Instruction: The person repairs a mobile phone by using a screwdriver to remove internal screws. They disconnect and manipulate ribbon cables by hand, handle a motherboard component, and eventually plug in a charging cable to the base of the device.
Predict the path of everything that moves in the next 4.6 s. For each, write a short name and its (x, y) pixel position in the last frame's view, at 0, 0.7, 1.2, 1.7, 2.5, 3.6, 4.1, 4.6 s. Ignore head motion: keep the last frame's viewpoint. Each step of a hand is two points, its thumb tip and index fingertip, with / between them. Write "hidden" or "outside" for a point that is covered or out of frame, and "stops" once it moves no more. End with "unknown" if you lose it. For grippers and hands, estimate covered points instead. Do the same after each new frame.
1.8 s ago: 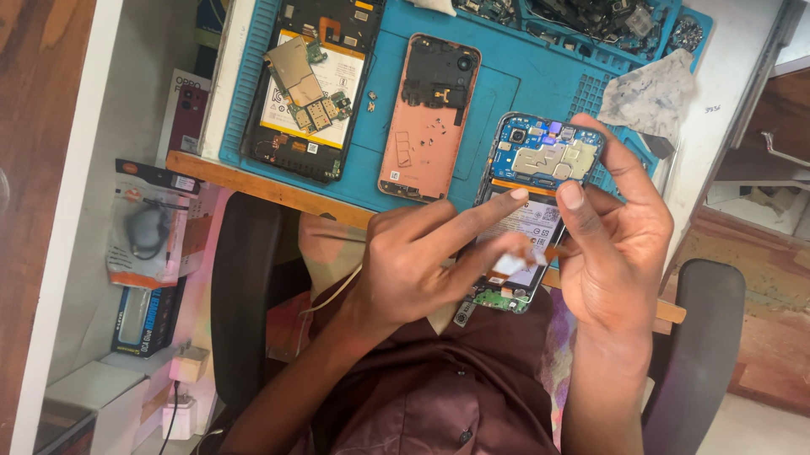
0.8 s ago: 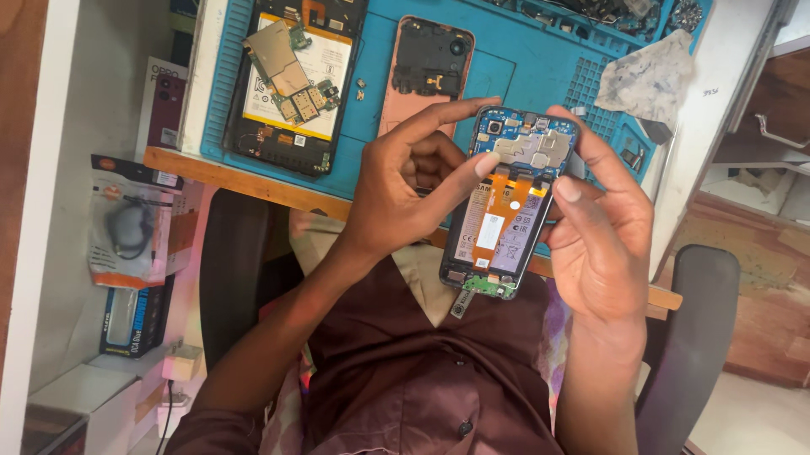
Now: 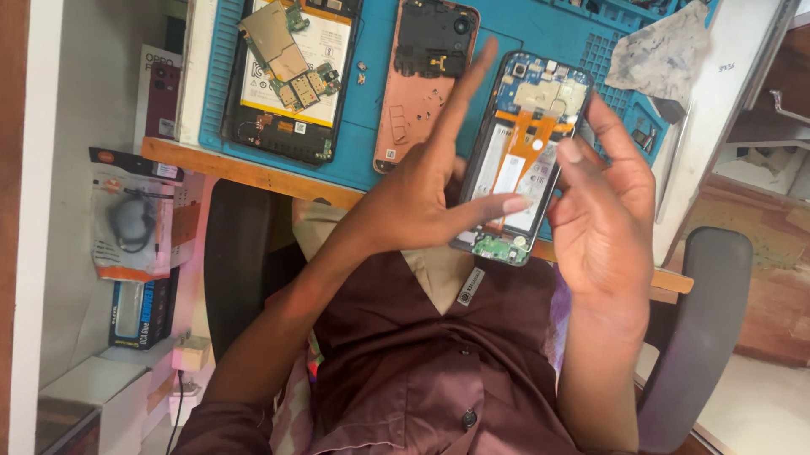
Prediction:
opened smartphone with blue motherboard and orange ribbon cables: (523, 159) (490, 116) (516, 107) (513, 103) (540, 123) hidden hidden (556, 116)
left hand: (509, 190)/(478, 43) (507, 169)/(459, 49) (510, 221)/(486, 88) (507, 205)/(486, 82) (517, 226)/(481, 80) (589, 453)/(643, 439) (610, 427)/(657, 389) (530, 226)/(538, 46)
right hand: (561, 151)/(572, 86) (533, 203)/(536, 125) (573, 194)/(564, 119) (556, 194)/(570, 115) (559, 145)/(575, 120) (528, 183)/(530, 166) (551, 179)/(547, 162) (623, 96)/(609, 87)

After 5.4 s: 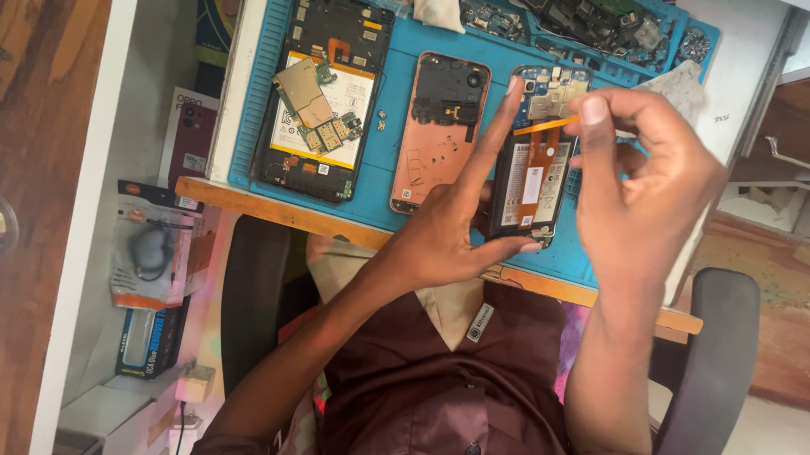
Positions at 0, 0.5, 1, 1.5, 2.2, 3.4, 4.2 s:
opened smartphone with blue motherboard and orange ribbon cables: (538, 158) (536, 149) (525, 152) (526, 151) (524, 138) (513, 151) (512, 139)
left hand: (538, 251)/(500, 98) (532, 269)/(487, 102) (536, 251)/(486, 89) (536, 232)/(471, 82) (517, 228)/(461, 82) (519, 220)/(473, 90) (516, 214)/(469, 94)
right hand: (593, 98)/(583, 100) (514, 198)/(563, 165) (540, 223)/(555, 179) (574, 236)/(567, 186) (550, 230)/(561, 187) (538, 211)/(532, 180) (536, 211)/(533, 173)

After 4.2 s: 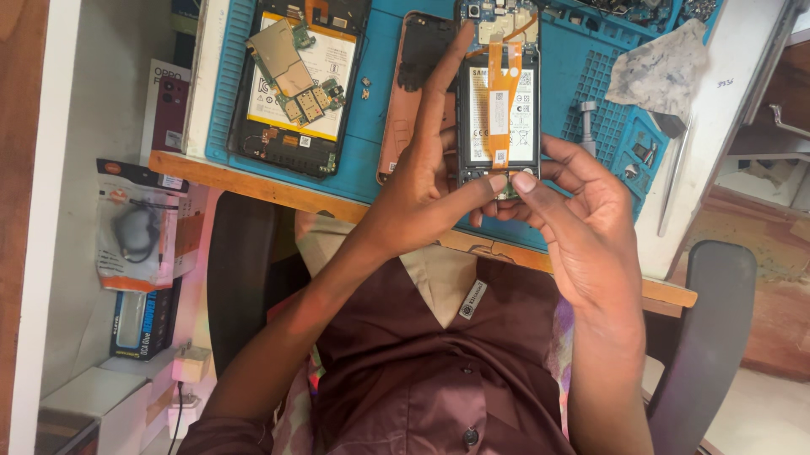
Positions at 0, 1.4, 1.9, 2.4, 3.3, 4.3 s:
opened smartphone with blue motherboard and orange ribbon cables: (499, 101) (504, 96) (505, 88) (534, 115) (516, 144) (527, 150)
left hand: (503, 183)/(450, 49) (502, 182)/(443, 32) (491, 183)/(422, 33) (515, 223)/(481, 73) (504, 182)/(483, 96) (507, 199)/(491, 108)
right hand: (524, 180)/(522, 140) (510, 184)/(515, 151) (528, 185)/(512, 147) (544, 152)/(541, 120) (527, 132)/(534, 128) (557, 120)/(551, 106)

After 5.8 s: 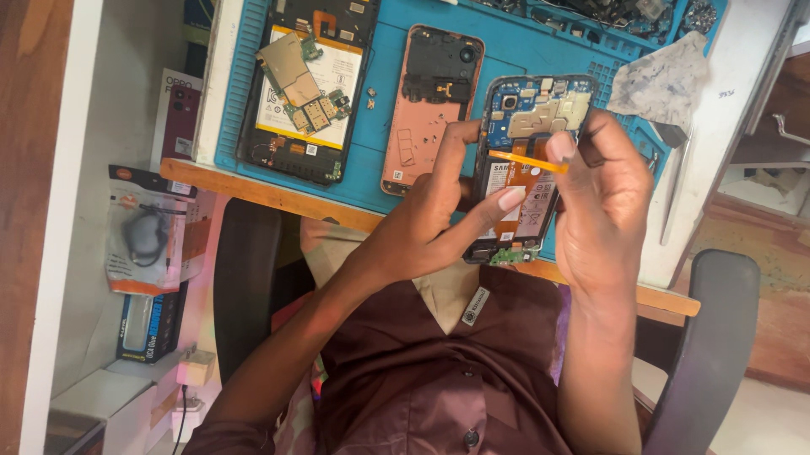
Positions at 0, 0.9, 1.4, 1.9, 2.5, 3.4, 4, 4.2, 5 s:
opened smartphone with blue motherboard and orange ribbon cables: (529, 169) (530, 170) (519, 170) (502, 145) (507, 123) (535, 164) (507, 175) stops
left hand: (511, 199)/(496, 132) (513, 197)/(493, 123) (501, 192)/(478, 122) (488, 159)/(473, 101) (503, 222)/(448, 87) (526, 266)/(501, 108) (497, 154)/(489, 128) (497, 154)/(492, 121) (495, 156)/(491, 117)
right hand: (553, 144)/(549, 123) (520, 142)/(532, 118) (514, 136)/(519, 119) (530, 239)/(511, 201) (536, 220)/(535, 174) (549, 143)/(598, 63) (554, 149)/(569, 88) (545, 146)/(564, 88) (545, 147)/(544, 109)

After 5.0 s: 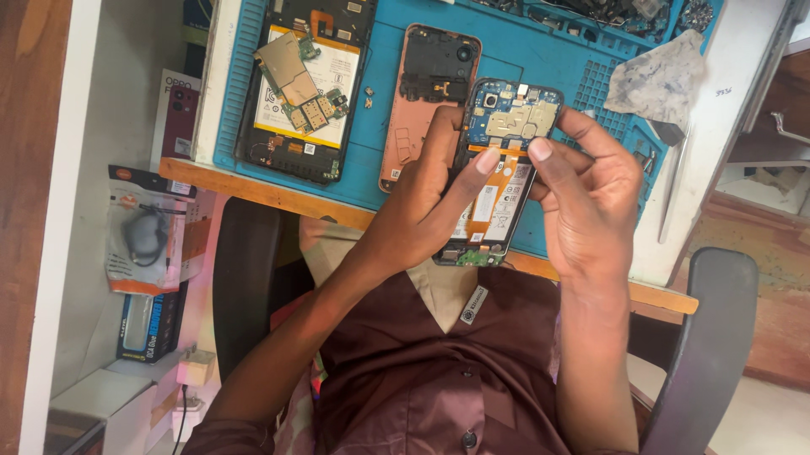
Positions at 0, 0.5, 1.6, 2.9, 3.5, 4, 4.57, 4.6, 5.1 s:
opened smartphone with blue motherboard and orange ribbon cables: (500, 174) (503, 172) (503, 176) (535, 150) (550, 132) (553, 134) (557, 134) (557, 134) (570, 126)
white charging cable: hidden hidden hidden (297, 328) (314, 312) stops
left hand: (490, 157)/(486, 118) (494, 165)/(483, 131) (491, 164)/(486, 128) (385, 244)/(378, 226) (488, 253)/(507, 230) (495, 242)/(506, 226) (485, 235)/(500, 225) stops
right hand: (541, 147)/(540, 109) (543, 148)/(542, 103) (546, 150)/(550, 108) (548, 206)/(559, 143) (538, 192)/(561, 129) (531, 194)/(570, 137) (531, 195)/(579, 135) (531, 194)/(578, 134) (522, 200)/(599, 124)

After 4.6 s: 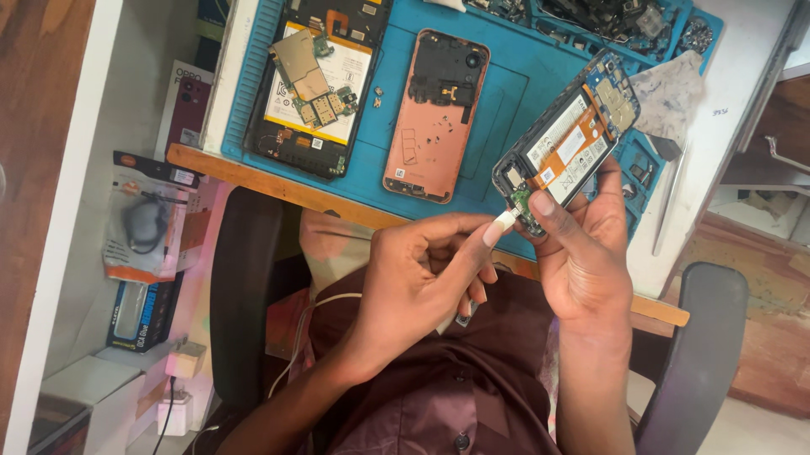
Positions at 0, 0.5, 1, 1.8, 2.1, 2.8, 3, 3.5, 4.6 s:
opened smartphone with blue motherboard and orange ribbon cables: (567, 143) (581, 136) (583, 135) (580, 142) (582, 147) (592, 152) (606, 148) (516, 90) (471, 99)
white charging cable: (319, 302) (318, 299) (317, 300) (325, 299) (325, 299) (326, 300) (325, 292) hidden (334, 292)
left hand: (492, 237)/(508, 226) (492, 235)/(504, 226) (487, 238)/(502, 229) (489, 246)/(504, 237) (488, 242)/(499, 233) (484, 232)/(479, 214) (502, 232)/(503, 150) (524, 162)/(517, 64) (459, 98)/(498, 38)
right hand: (539, 199)/(587, 144) (531, 205)/(608, 135) (523, 208)/(591, 126) (516, 219)/(555, 160) (518, 219)/(547, 170) (536, 212)/(566, 166) (530, 215)/(559, 167) (475, 266)/(531, 192) (473, 258)/(459, 236)

